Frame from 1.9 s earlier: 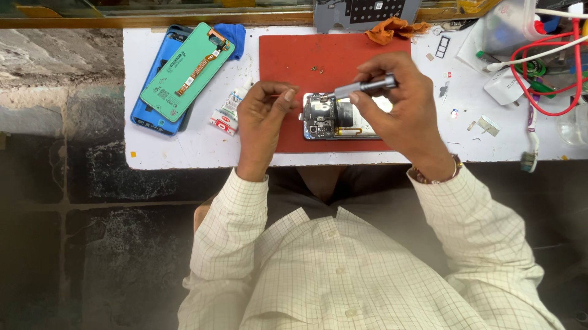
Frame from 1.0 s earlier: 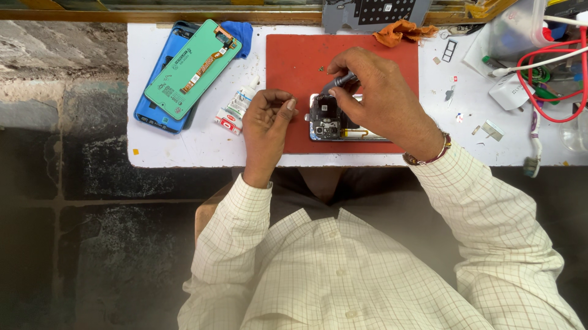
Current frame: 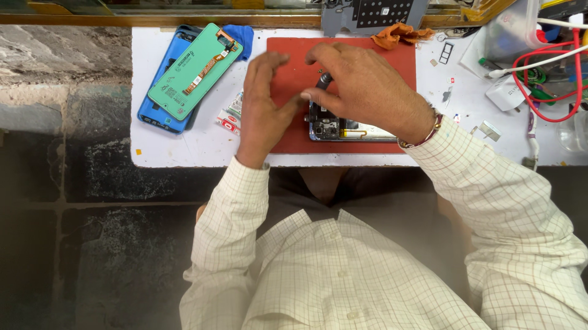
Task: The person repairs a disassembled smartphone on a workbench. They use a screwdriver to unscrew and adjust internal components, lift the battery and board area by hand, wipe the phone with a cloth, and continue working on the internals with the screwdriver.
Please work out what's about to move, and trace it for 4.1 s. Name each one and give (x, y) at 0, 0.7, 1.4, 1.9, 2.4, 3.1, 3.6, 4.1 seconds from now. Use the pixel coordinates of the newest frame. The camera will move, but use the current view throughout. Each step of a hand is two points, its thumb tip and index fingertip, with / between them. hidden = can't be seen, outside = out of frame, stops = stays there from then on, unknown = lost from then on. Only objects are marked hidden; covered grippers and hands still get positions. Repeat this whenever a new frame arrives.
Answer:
grey precision screwdriver: (323, 81) (327, 86) (329, 91) (323, 89) (323, 87) (320, 93) (338, 83) (468, 99)
left hand: (299, 97)/(286, 58) (297, 109)/(296, 97) (297, 109)/(296, 96) (307, 110)/(294, 82) (298, 91)/(260, 39) (277, 84)/(273, 66) (290, 84)/(289, 66) (317, 77)/(314, 73)
right hand: (308, 95)/(315, 62) (330, 93)/(322, 81) (331, 99)/(325, 85) (307, 105)/(309, 74) (301, 101)/(311, 66) (309, 102)/(307, 75) (342, 89)/(337, 69) (461, 100)/(487, 89)

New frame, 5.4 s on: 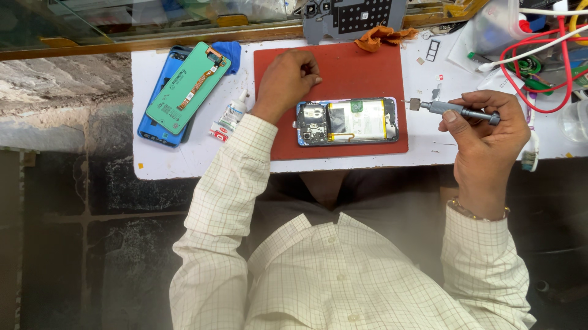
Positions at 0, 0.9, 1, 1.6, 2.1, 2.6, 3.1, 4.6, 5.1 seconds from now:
grey precision screwdriver: (451, 109) (398, 107) (377, 108) (352, 103) (349, 98) (328, 91) (323, 90) (308, 94) (307, 104)
left hand: (320, 80)/(312, 74) (298, 88)/(290, 82) (306, 94)/(298, 90) (299, 94)/(291, 90) (292, 99)/(290, 95) (287, 111)/(284, 107) (288, 111)/(284, 107) (323, 151)/(291, 80) (324, 151)/(290, 79)
right hand: (445, 112)/(468, 102) (396, 113)/(415, 98) (378, 116)/(396, 99) (348, 112)/(366, 98) (344, 107)/(355, 85) (323, 101)/(320, 80) (319, 99)/(316, 80) (300, 98)/(297, 72) (303, 98)/(299, 74)

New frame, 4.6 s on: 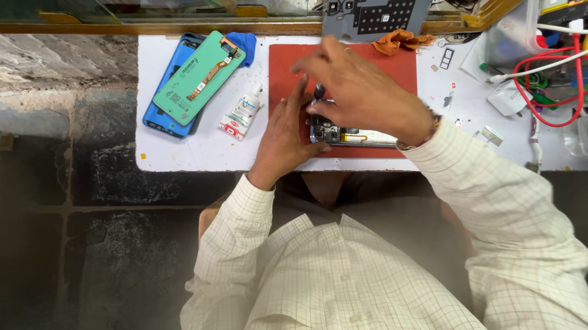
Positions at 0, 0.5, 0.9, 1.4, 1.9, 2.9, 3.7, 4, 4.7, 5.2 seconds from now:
grey precision screwdriver: (319, 93) (317, 103) (316, 105) (318, 93) (322, 87) (325, 85) (459, 120) (464, 129) (420, 132) (399, 126)
left hand: (327, 151)/(301, 77) (328, 152)/(300, 76) (328, 151)/(299, 78) (329, 152)/(299, 77) (289, 68)/(232, 24) (319, 132)/(301, 76) (321, 73)/(313, 72) (312, 68)/(308, 66) (352, 125)/(341, 114) (340, 123)/(326, 113)
right hand: (310, 97)/(309, 70) (312, 96)/(311, 71) (310, 94)/(313, 73) (306, 94)/(306, 68) (295, 97)/(306, 63) (323, 88)/(315, 66) (455, 120)/(478, 104) (464, 129)/(489, 116) (423, 139)/(445, 122) (404, 134)/(424, 115)

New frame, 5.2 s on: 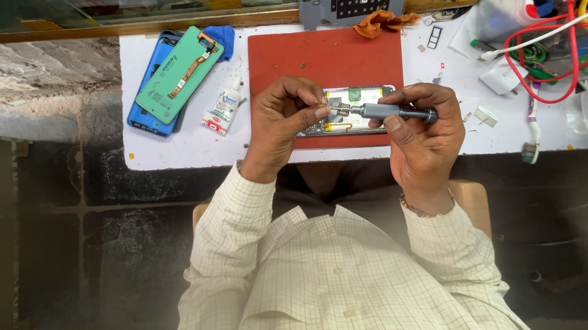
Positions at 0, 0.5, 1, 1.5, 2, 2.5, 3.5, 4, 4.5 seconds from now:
grey precision screwdriver: (385, 112) (381, 111) (375, 113) (393, 112) (394, 115) (387, 117) (345, 122) (327, 123) (302, 128)
left hand: (326, 112)/(309, 103) (325, 114)/(309, 105) (323, 114)/(310, 106) (299, 150)/(299, 120) (296, 143)/(300, 130) (302, 149)/(301, 126) (295, 136)/(296, 127) (298, 138)/(297, 129) (290, 141)/(284, 116)
right hand: (390, 120)/(410, 99) (386, 117)/(405, 100) (377, 121)/(395, 104) (393, 117)/(413, 101) (396, 121)/(415, 103) (389, 123)/(408, 104) (341, 131)/(340, 106) (324, 131)/(316, 109) (299, 138)/(288, 110)

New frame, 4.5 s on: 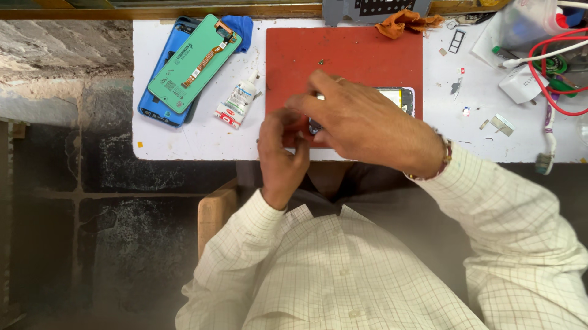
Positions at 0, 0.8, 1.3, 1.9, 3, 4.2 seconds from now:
grey precision screwdriver: (314, 126) (313, 118) (312, 114) hidden (464, 119) (469, 129)
left hand: (298, 138)/(294, 112) (281, 89)/(223, 53) (314, 134)/(285, 74) (270, 92)/(224, 50) (314, 64)/(307, 63) (317, 83)/(309, 71)
right hand: (311, 135)/(301, 106) (299, 134)/(302, 90) (296, 133)/(306, 103) (300, 138)/(298, 99) (458, 120)/(482, 114) (465, 129)/(487, 128)

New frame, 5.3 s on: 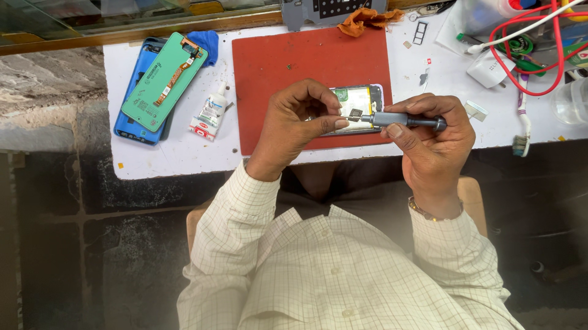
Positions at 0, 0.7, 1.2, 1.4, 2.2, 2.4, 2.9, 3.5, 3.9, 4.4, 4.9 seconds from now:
grey precision screwdriver: (395, 120) (388, 117) (365, 111) (364, 101) (380, 98) (372, 96) (337, 82) (329, 79) (318, 78) (306, 75) (306, 81)
left hand: (344, 121)/(333, 109) (340, 123)/(331, 111) (295, 141)/(279, 95) (304, 149)/(288, 87) (310, 94)/(303, 96) (310, 92)/(305, 90) (311, 88)/(307, 83) (314, 87)/(312, 80) (312, 82)/(314, 75) (301, 75)/(274, 6) (247, 46)/(227, 16)
right hand: (393, 126)/(415, 114) (391, 122)/(409, 107) (364, 118)/(375, 93) (360, 110)/(369, 86) (375, 104)/(388, 83) (367, 101)/(378, 82) (329, 90)/(330, 66) (324, 88)/(322, 65) (309, 89)/(308, 68) (277, 90)/(291, 43) (306, 87)/(289, 60)

